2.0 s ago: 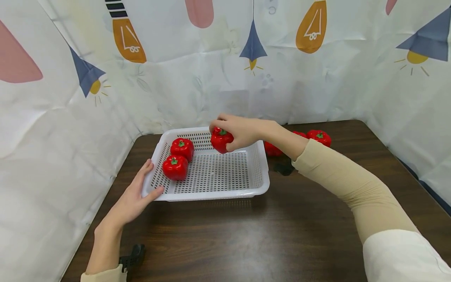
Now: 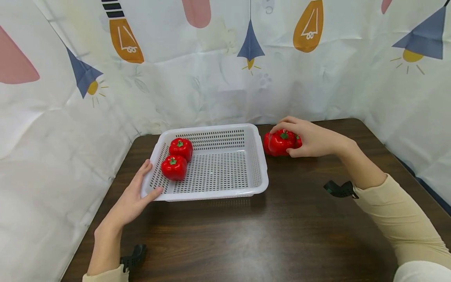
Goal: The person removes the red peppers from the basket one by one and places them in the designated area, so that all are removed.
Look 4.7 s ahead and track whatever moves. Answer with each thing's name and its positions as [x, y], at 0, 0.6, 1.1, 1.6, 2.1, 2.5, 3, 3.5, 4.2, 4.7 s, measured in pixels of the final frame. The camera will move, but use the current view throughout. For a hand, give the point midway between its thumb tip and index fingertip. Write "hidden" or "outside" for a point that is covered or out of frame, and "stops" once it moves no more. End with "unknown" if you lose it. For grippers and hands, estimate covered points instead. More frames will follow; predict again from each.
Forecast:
red bell pepper: [282, 143] [282, 158] [278, 162] [277, 159] [276, 157] stops
right hand: [274, 144] [274, 161] [272, 166] [271, 163] [270, 159] [260, 148] [239, 141] [219, 140] [191, 144] [179, 156]

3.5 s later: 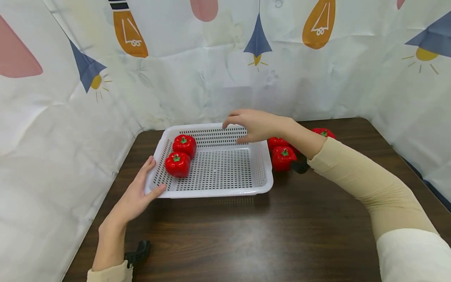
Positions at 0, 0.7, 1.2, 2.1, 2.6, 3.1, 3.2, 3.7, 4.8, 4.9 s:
red bell pepper: [178, 164] [178, 164] [178, 164] [178, 165] [180, 166] [184, 169] [184, 169] [194, 169] [218, 161] [221, 160]
right hand: [224, 138] [195, 142] [182, 154] [172, 169] [170, 172] [169, 174] [170, 174] [181, 174] [208, 166] [211, 166]

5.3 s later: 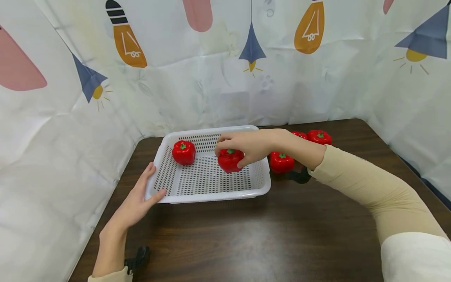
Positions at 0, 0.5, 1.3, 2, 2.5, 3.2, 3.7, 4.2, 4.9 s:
red bell pepper: [230, 160] [248, 151] [275, 144] [302, 144] [312, 152] [312, 167] [309, 163] [305, 162] [304, 160]
right hand: [222, 165] [240, 156] [267, 148] [296, 146] [305, 154] [306, 170] [303, 166] [299, 164] [297, 161]

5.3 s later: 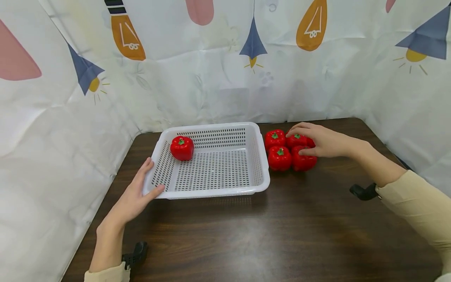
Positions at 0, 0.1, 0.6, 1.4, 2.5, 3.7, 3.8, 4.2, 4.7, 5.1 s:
red bell pepper: [182, 148] [182, 148] [182, 148] [182, 148] [182, 148] [181, 151] [182, 151] [190, 152] [200, 153] [206, 152]
right hand: [289, 147] [284, 144] [256, 141] [214, 144] [178, 146] [167, 152] [168, 153] [177, 154] [186, 155] [193, 153]

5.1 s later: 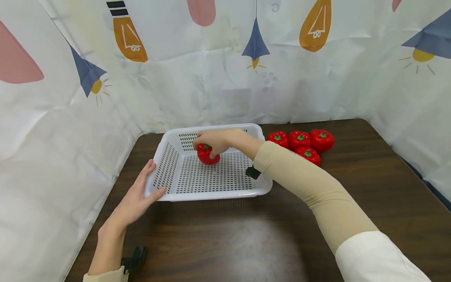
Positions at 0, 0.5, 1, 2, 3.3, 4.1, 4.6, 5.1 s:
red bell pepper: [208, 154] [213, 150] [224, 147] [268, 136] [326, 133] [341, 155] [338, 160] [334, 160]
right hand: [195, 155] [201, 153] [214, 151] [261, 144] [320, 140] [333, 158] [331, 164] [328, 162]

